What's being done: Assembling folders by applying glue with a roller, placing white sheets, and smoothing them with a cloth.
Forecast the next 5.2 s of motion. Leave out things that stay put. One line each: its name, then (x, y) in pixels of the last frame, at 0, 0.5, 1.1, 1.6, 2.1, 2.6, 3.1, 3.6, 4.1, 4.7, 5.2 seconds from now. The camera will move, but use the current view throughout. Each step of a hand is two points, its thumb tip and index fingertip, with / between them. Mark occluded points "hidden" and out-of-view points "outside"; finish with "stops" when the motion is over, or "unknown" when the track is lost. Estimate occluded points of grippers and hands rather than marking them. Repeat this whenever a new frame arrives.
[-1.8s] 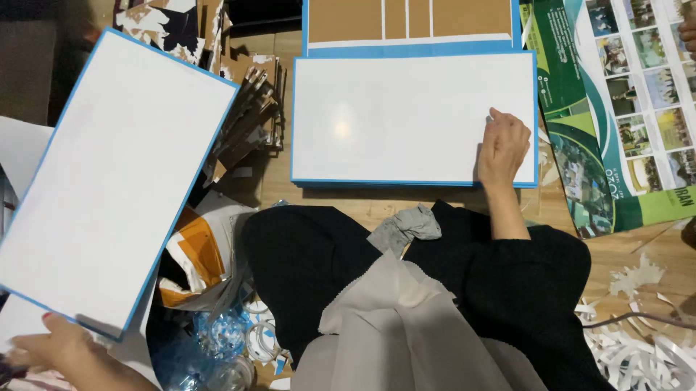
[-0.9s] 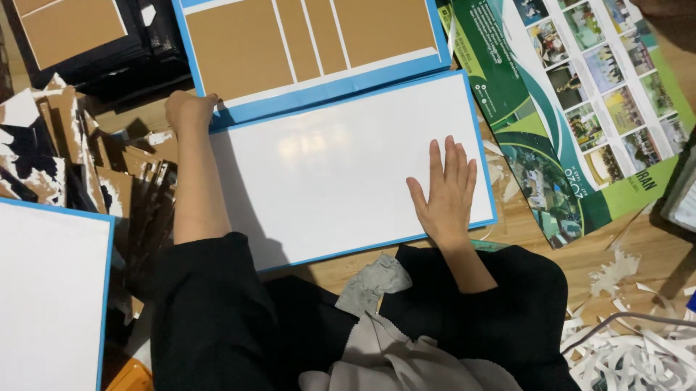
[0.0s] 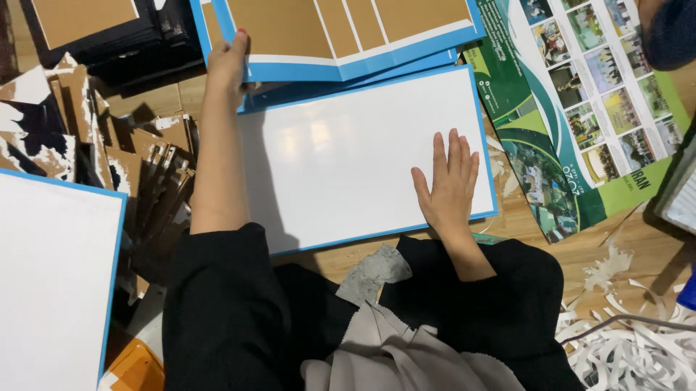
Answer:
blue folder cover with cardboard panels: (350, 13) (372, 58) (347, 165) (354, 180) (352, 181) (352, 163) (355, 161) (355, 167) stops
green printed photo poster: (576, 98) (576, 98) (576, 98) (576, 98) (576, 98) (576, 98) (576, 98) (557, 93) (546, 75) stops
left hand: (240, 28)/(242, 51) (198, 143)/(196, 117) (235, 230)/(217, 214) (241, 227)/(218, 212) (243, 224)/(217, 211) (242, 225)/(215, 212) (230, 211)/(214, 203) (231, 217)/(215, 207) stops
right hand: (416, 168)/(437, 135) (569, 165)/(551, 147) (476, 184)/(492, 164) (407, 233)/(414, 204) (451, 217)/(447, 204) (582, 163)/(592, 165) (605, 189)/(619, 203) (543, 168)/(577, 162) (541, 165)/(551, 153) (573, 155)/(575, 152) (570, 159)/(571, 157)

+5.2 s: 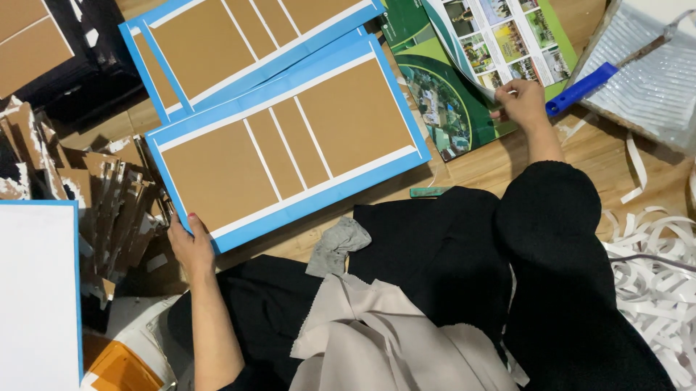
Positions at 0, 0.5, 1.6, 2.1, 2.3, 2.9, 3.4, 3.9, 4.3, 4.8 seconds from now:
blue folder cover with cardboard panels: (261, 22) (261, 22) (261, 22) (261, 22) (259, 7) (235, 17) (236, 24) stops
green printed photo poster: (475, 46) (475, 46) (475, 46) (475, 46) (475, 46) (475, 46) (458, 25) stops
thin white paper strip: (462, 63) (458, 63) (450, 65) outside stops
left hand: (190, 216)/(174, 212) (190, 216)/(175, 213) (189, 216)/(174, 212) (190, 210)/(184, 211) (190, 212)/(189, 214) (191, 213)/(187, 217) (190, 209)/(179, 213) (197, 220)/(183, 212) (212, 217)/(192, 213) (205, 222)/(189, 219)
right hand: (490, 97)/(491, 95) (494, 96)/(493, 95) (476, 111)/(482, 108) (407, 22)/(409, 22) (376, 7)/(375, 11) (369, 41)/(361, 26) (458, 126)/(453, 109) (401, 156)/(418, 124) (399, 155)/(423, 130) (408, 161)/(423, 137)

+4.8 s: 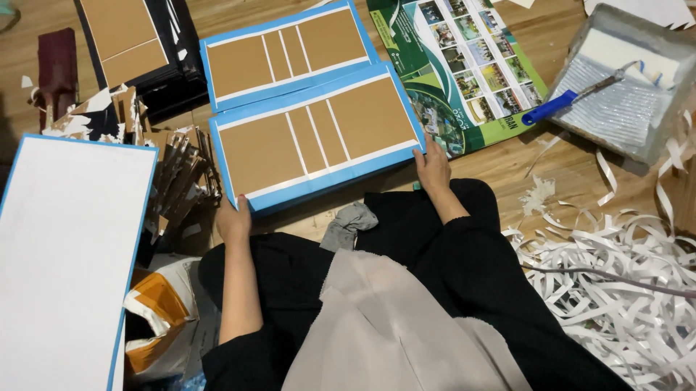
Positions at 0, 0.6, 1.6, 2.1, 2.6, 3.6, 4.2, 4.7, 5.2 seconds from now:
glue roller with blue handle: (577, 96) (577, 96) (577, 96) (577, 96) (605, 104) (597, 116) (562, 105) (483, 114) (433, 27)
left hand: (241, 193)/(227, 193) (231, 194)/(225, 196) (251, 180)/(221, 167) (272, 170)/(249, 150) stops
right hand: (414, 150)/(426, 133) (416, 147)/(422, 135) (524, 109)/(576, 104) (460, 107)/(479, 94) (566, 138)/(593, 134) (579, 160)/(603, 138) (579, 165)/(593, 122) (500, 162)/(500, 133) (447, 63)/(446, 34)

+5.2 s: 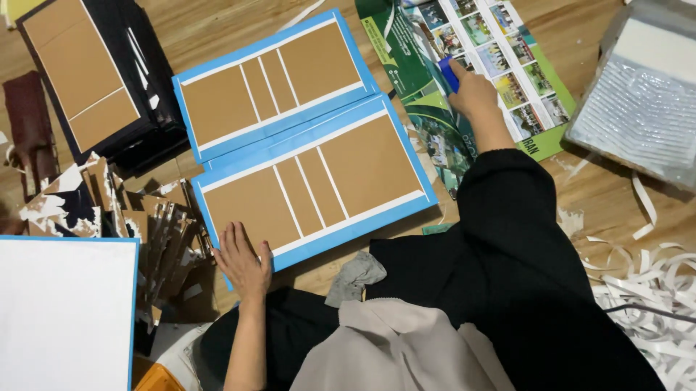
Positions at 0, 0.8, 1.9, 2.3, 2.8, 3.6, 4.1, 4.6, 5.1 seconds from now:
glue roller with blue handle: (435, 50) (466, 90) (543, 218) (481, 148) (470, 89) (487, 47) (530, 84) (608, 169) (587, 121)
right hand: (455, 96)/(451, 59) (505, 142)/(487, 101) (584, 284)/(578, 240) (507, 203)/(501, 166) (494, 139)/(496, 102) (509, 100)/(506, 58) (562, 139)/(558, 96) (658, 239)/(660, 186) (632, 178)/(624, 132)

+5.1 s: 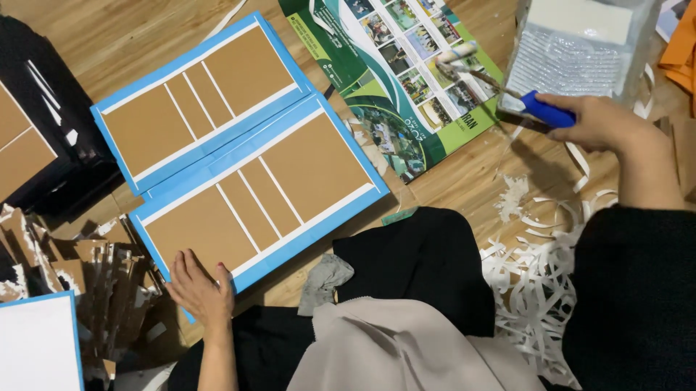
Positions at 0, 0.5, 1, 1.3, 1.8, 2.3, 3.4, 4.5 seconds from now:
glue roller with blue handle: (506, 90) outside (483, 72) (527, 151) (526, 151) (515, 157) (486, 189) (420, 35)
right hand: (552, 138)/(539, 96) (462, 32)/outside (529, 125)/(514, 79) (570, 208)/(563, 159) (558, 212)/(556, 163) (563, 222)/(551, 169) (530, 241)/(516, 205) (447, 90)/(452, 34)

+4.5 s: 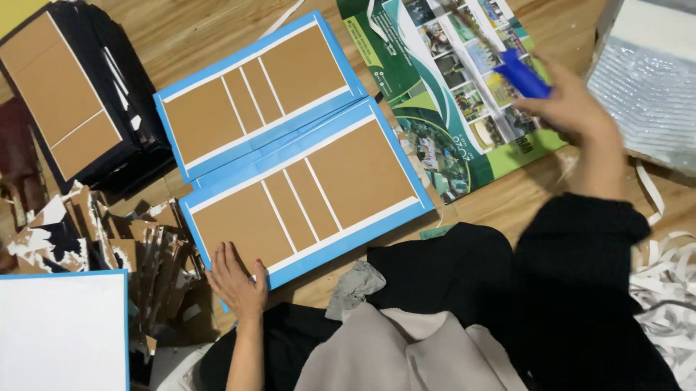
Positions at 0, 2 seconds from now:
glue roller with blue handle: (489, 48) (648, 102)
right hand: (514, 110)/(528, 50) (532, 47)/(565, 51)

